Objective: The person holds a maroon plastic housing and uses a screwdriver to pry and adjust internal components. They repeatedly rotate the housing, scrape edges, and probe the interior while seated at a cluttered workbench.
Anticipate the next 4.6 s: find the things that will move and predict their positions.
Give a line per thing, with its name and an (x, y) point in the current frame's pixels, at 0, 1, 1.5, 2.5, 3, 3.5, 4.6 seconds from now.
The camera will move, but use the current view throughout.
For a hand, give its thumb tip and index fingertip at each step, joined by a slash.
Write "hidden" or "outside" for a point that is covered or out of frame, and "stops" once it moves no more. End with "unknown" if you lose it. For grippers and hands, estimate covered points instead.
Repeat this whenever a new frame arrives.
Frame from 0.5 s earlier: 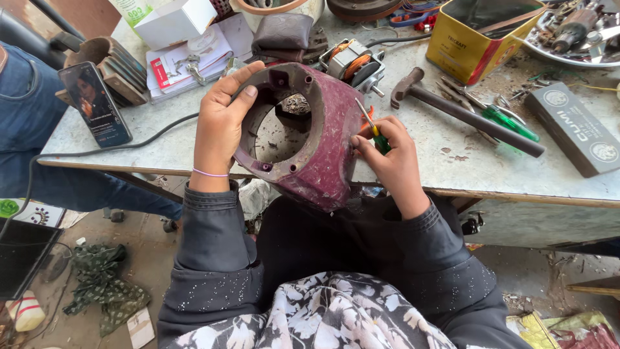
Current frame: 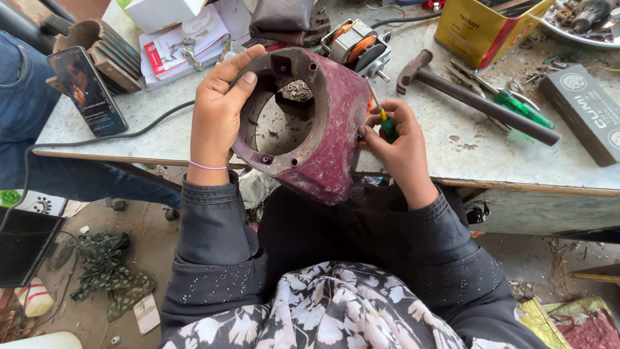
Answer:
maroon plastic housing: (315, 126) (316, 127) (319, 126) (318, 128) (315, 126) (313, 127) (302, 115)
green and yellow handled screwdriver: (383, 114) (405, 128) (396, 177) (397, 168) (390, 164) (395, 163) (382, 151)
left hand: (255, 75)/(260, 51) (257, 77)/(262, 53) (266, 86)/(273, 58) (269, 84)/(272, 61) (260, 80)/(267, 59) (262, 75)/(270, 59) (234, 89)/(258, 54)
right hand: (363, 130)/(374, 111) (383, 137)/(387, 125) (400, 193)/(390, 169) (406, 174)/(391, 163) (407, 179)/(386, 159) (404, 174)/(392, 163) (392, 166)/(374, 141)

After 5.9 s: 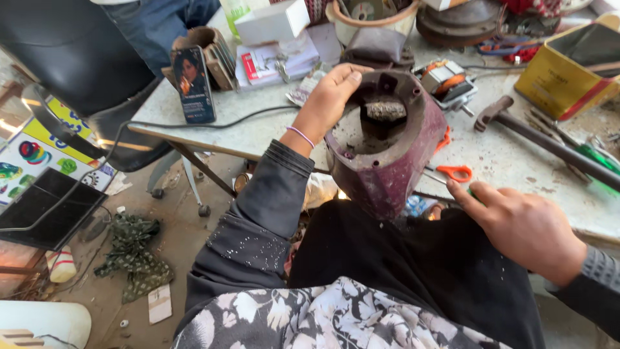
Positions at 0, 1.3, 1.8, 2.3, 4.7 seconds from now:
green and yellow handled screwdriver: (457, 187) (459, 188) (470, 198) (448, 160) (457, 153)
right hand: (478, 213)/(453, 182) (464, 202)/(459, 178) (465, 194)/(467, 181) (430, 160)/(438, 158) (440, 155)/(442, 154)

